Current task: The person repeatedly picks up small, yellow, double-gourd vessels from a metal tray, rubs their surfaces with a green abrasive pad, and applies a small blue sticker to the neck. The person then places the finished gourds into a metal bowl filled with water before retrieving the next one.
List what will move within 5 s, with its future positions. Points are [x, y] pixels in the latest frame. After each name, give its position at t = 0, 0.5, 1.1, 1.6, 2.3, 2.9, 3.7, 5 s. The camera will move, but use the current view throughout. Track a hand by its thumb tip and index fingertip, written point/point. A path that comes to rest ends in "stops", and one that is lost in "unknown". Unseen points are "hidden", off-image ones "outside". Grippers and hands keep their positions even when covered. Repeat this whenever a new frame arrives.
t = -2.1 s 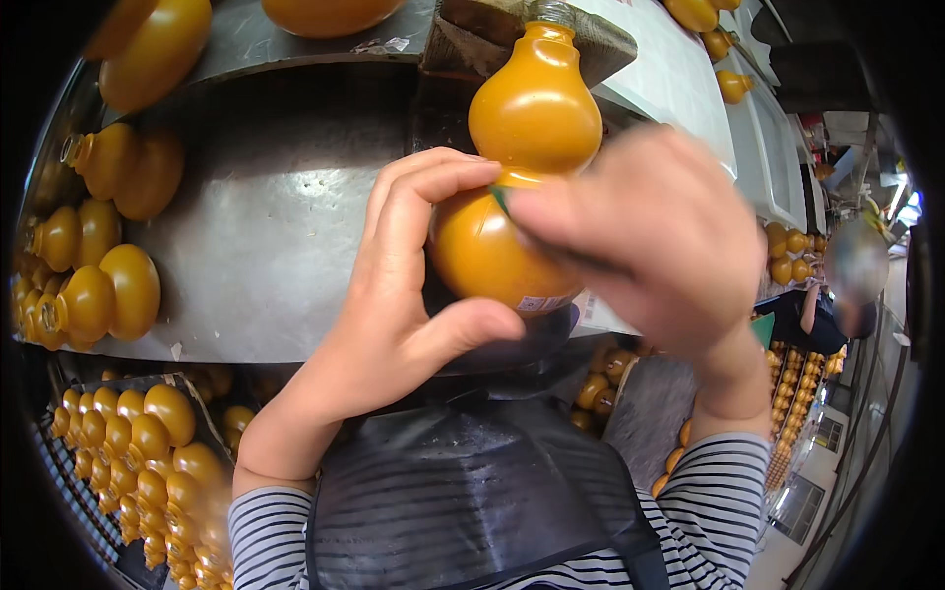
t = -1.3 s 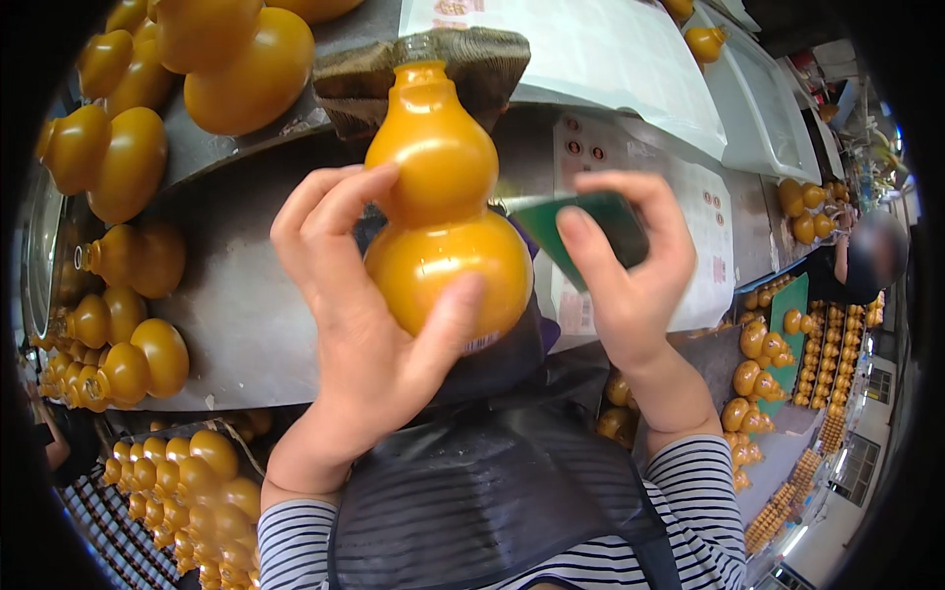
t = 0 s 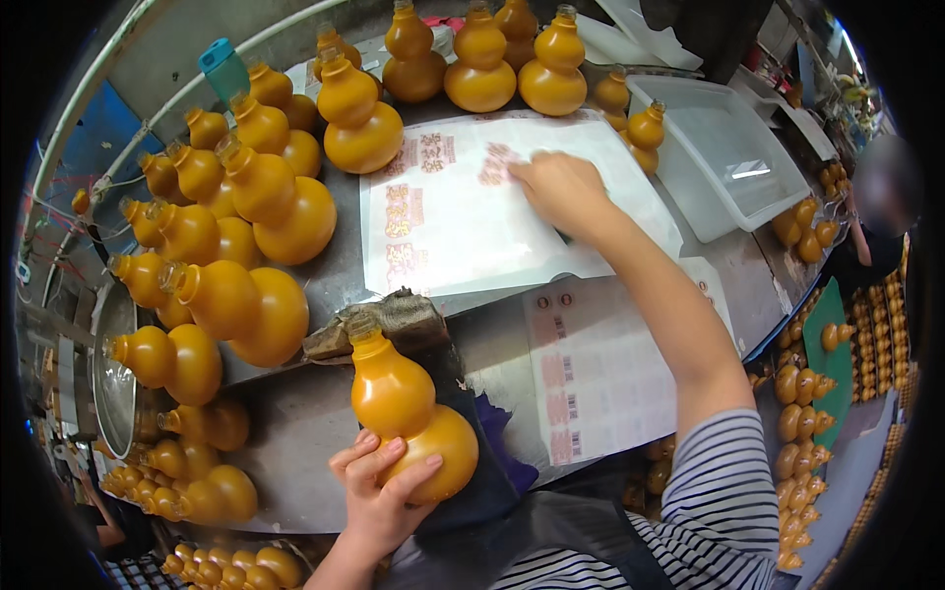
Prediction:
yellow double-gourd bottle: [413, 420] [418, 406] [414, 417] [405, 432] [404, 439] [408, 427] [408, 431] [399, 435]
green scraper pad: [564, 233] hidden hidden hidden hidden hidden [574, 393] [512, 472]
gold lettering decal: [499, 165] [541, 278] [422, 519] [398, 505] [402, 510] [406, 497] [399, 507] [379, 502]
left hand: [434, 489]/[434, 467] [431, 479]/[439, 445] [430, 476]/[387, 439] [436, 499]/[416, 466] [413, 500]/[402, 449] [417, 482]/[403, 446] [424, 491]/[394, 439] [397, 478]/[354, 388]
right hand: [528, 180]/[515, 171] [564, 280]/[549, 260] [493, 507]/[466, 499] [459, 481]/[439, 458] [459, 486]/[444, 435] [462, 472]/[446, 429] [582, 381]/[572, 355] [500, 451]/[487, 411]

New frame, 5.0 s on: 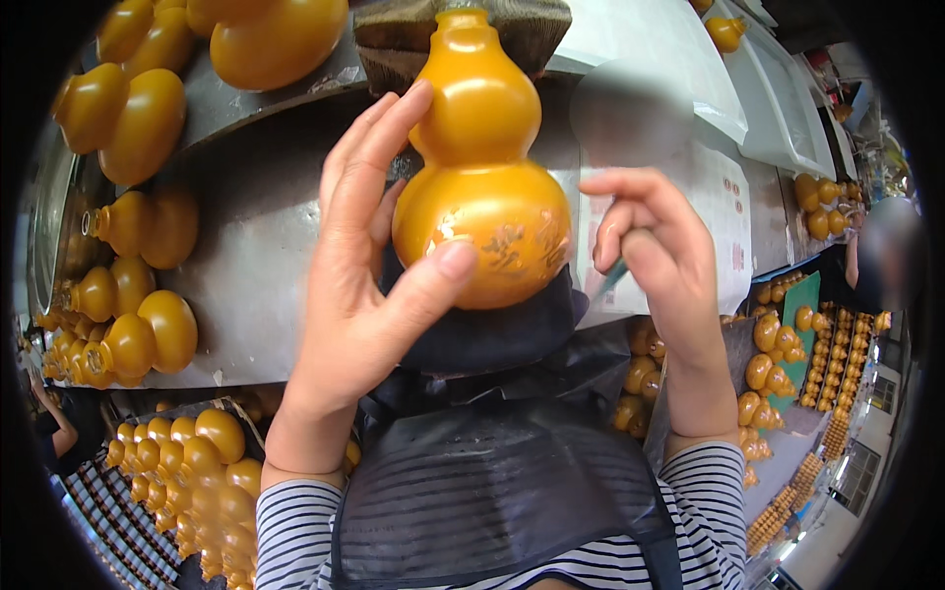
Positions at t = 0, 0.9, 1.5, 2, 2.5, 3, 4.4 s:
yellow double-gourd bottle: [478, 174] [482, 168] [483, 164] [499, 161] [512, 159] [504, 150] [447, 167]
green scraper pad: [611, 277] [608, 292] [597, 301] [610, 207] [599, 223] [611, 227] [499, 298]
left hand: [466, 246]/[407, 103] [464, 203]/[417, 82] [499, 213]/[402, 76] [502, 204]/[398, 72] [536, 241]/[389, 85] [536, 230]/[411, 79] [341, 221]/[426, 105]
right hand: [602, 243]/[590, 183] [548, 197]/[532, 168] [543, 207]/[525, 169] [620, 133]/[567, 145] [587, 211]/[607, 155] [586, 253]/[595, 167] [490, 347]/[432, 323]

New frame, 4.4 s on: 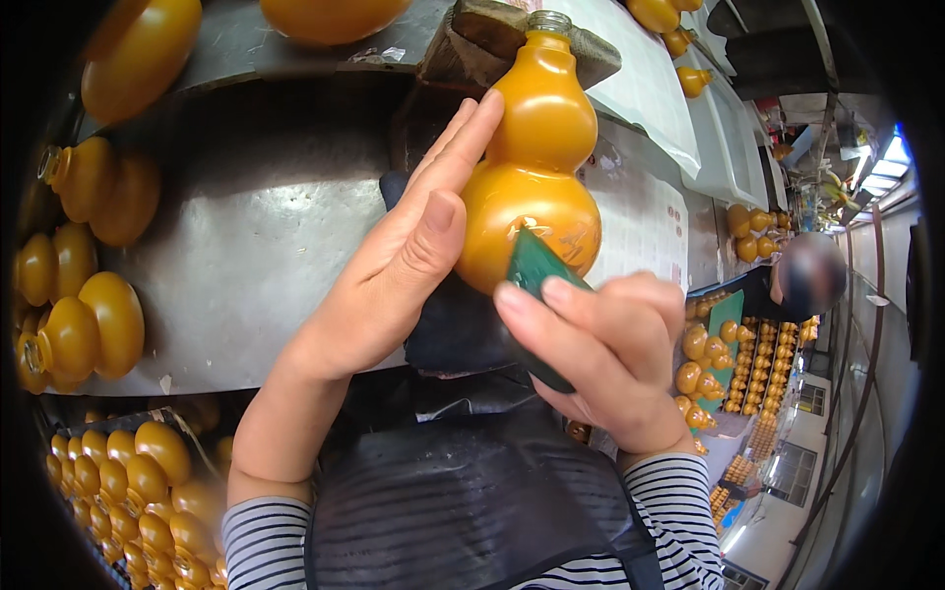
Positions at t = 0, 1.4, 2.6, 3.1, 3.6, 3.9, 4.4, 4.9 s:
yellow double-gourd bottle: [534, 171] [547, 176] [546, 176] [557, 178] [413, 182] [409, 173] [412, 164] [492, 180]
green scraper pad: [543, 295] [617, 246] [487, 313] [617, 242] [668, 313] [664, 287] [660, 297] [652, 316]
gold lettering decal: [552, 240] [532, 263] [538, 255] [527, 257] [405, 249] [401, 238] [407, 227] [479, 249]
small round blue sticker: [681, 234] [681, 234] [681, 234] [681, 234] [681, 234] [682, 234] [627, 310] [647, 246]
left hand: [459, 198]/[484, 108] [539, 290]/[438, 128] [389, 227]/[414, 110] [606, 318]/[437, 89] [349, 112]/[355, 78] [331, 87]/[339, 57] [343, 92]/[341, 46] [486, 130]/[466, 83]
right hand: [519, 343]/[489, 316] [616, 220]/[628, 204] [480, 343]/[465, 343] [604, 229]/[615, 205] [682, 277]/[660, 283] [677, 260]/[674, 238] [610, 335]/[627, 313] [647, 262]/[629, 250]

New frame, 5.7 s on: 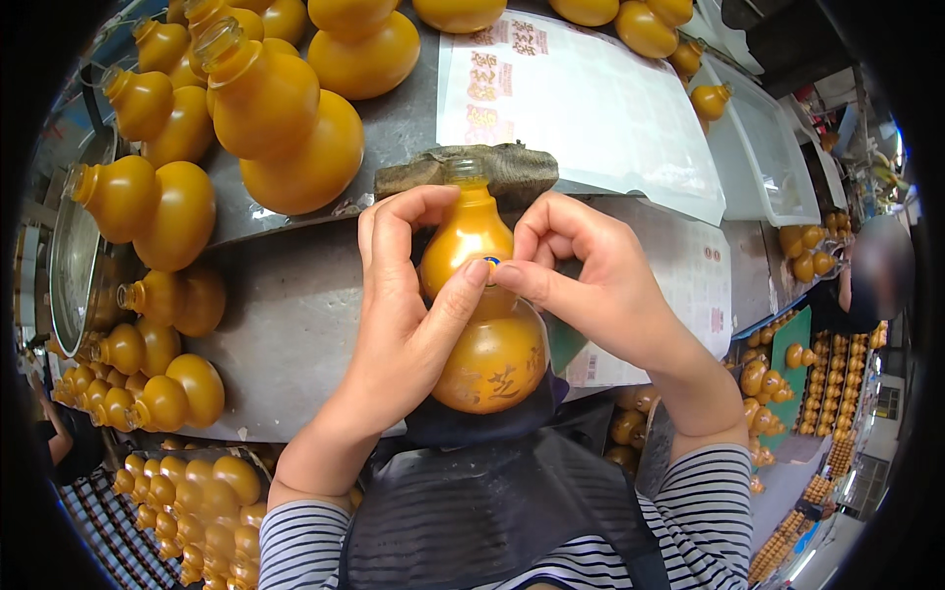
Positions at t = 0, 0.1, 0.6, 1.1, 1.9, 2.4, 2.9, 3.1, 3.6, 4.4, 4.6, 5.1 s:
green scraper pad: [563, 336] [563, 334] [567, 328] [570, 333] [576, 335] [578, 328] [581, 325] [630, 262] [508, 220] [483, 296] [542, 278] [516, 235]
left hand: [482, 266]/[446, 195] [481, 266]/[445, 196] [480, 265]/[444, 195] [474, 257]/[448, 198] [488, 269]/[450, 196] [480, 258]/[450, 199] [480, 266]/[451, 196] [496, 278]/[451, 195] [513, 291]/[450, 196] [420, 235]/[452, 199] [486, 269]/[452, 195] [503, 288]/[446, 196]
right hand: [503, 264]/[529, 261] [494, 268]/[526, 266] [496, 266]/[528, 264] [498, 264]/[533, 267] [498, 285]/[537, 268] [495, 263]/[538, 267] [502, 284]/[541, 267] [589, 182]/[578, 203] [496, 229]/[462, 168] [505, 303]/[491, 295] [544, 331]/[541, 321] [510, 240]/[492, 186]

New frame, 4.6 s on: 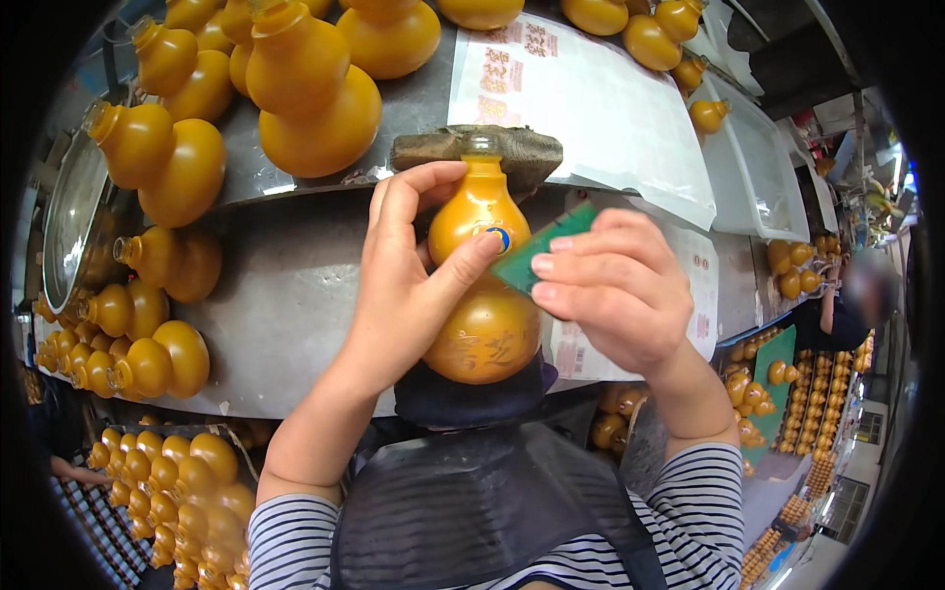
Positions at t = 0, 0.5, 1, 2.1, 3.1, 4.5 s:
yellow double-gourd bottle: [481, 280] [483, 281] [484, 281] [480, 283] [474, 277] [695, 478]
green scraper pad: [543, 251] [523, 206] [552, 228] [501, 175] [626, 243] [699, 497]
small round blue sticker: [498, 240] [491, 247] [491, 244] [488, 240] [466, 246] hidden
left hand: [491, 238]/[462, 170] [505, 260]/[456, 171] [483, 209]/[453, 167] [491, 265]/[457, 180] [481, 254]/[452, 188] [608, 264]/[592, 241]
right hand: [543, 303]/[541, 291] [515, 213]/[505, 157] [537, 193]/[544, 169] [482, 180]/[480, 138] [612, 233]/[607, 213] [728, 471]/[721, 478]

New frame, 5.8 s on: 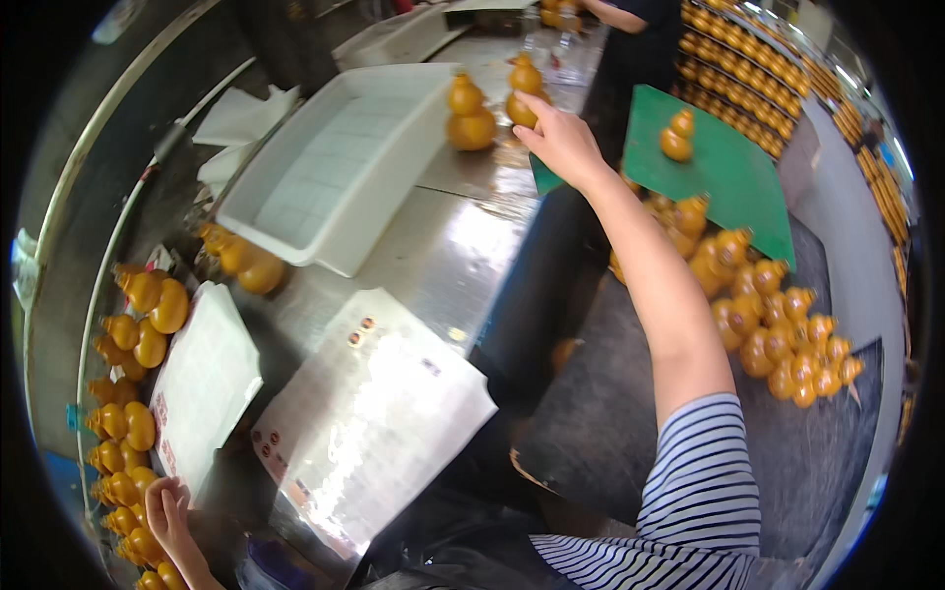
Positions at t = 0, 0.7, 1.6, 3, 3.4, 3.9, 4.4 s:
green scraper pad: [545, 174] hidden [194, 558] [308, 432] [306, 436] [312, 436] [315, 439]
yellow double-gourd bottle: [470, 117] hidden outside outside stops
left hand: [162, 487]/[169, 481] [200, 537]/[199, 526] outside outside stops

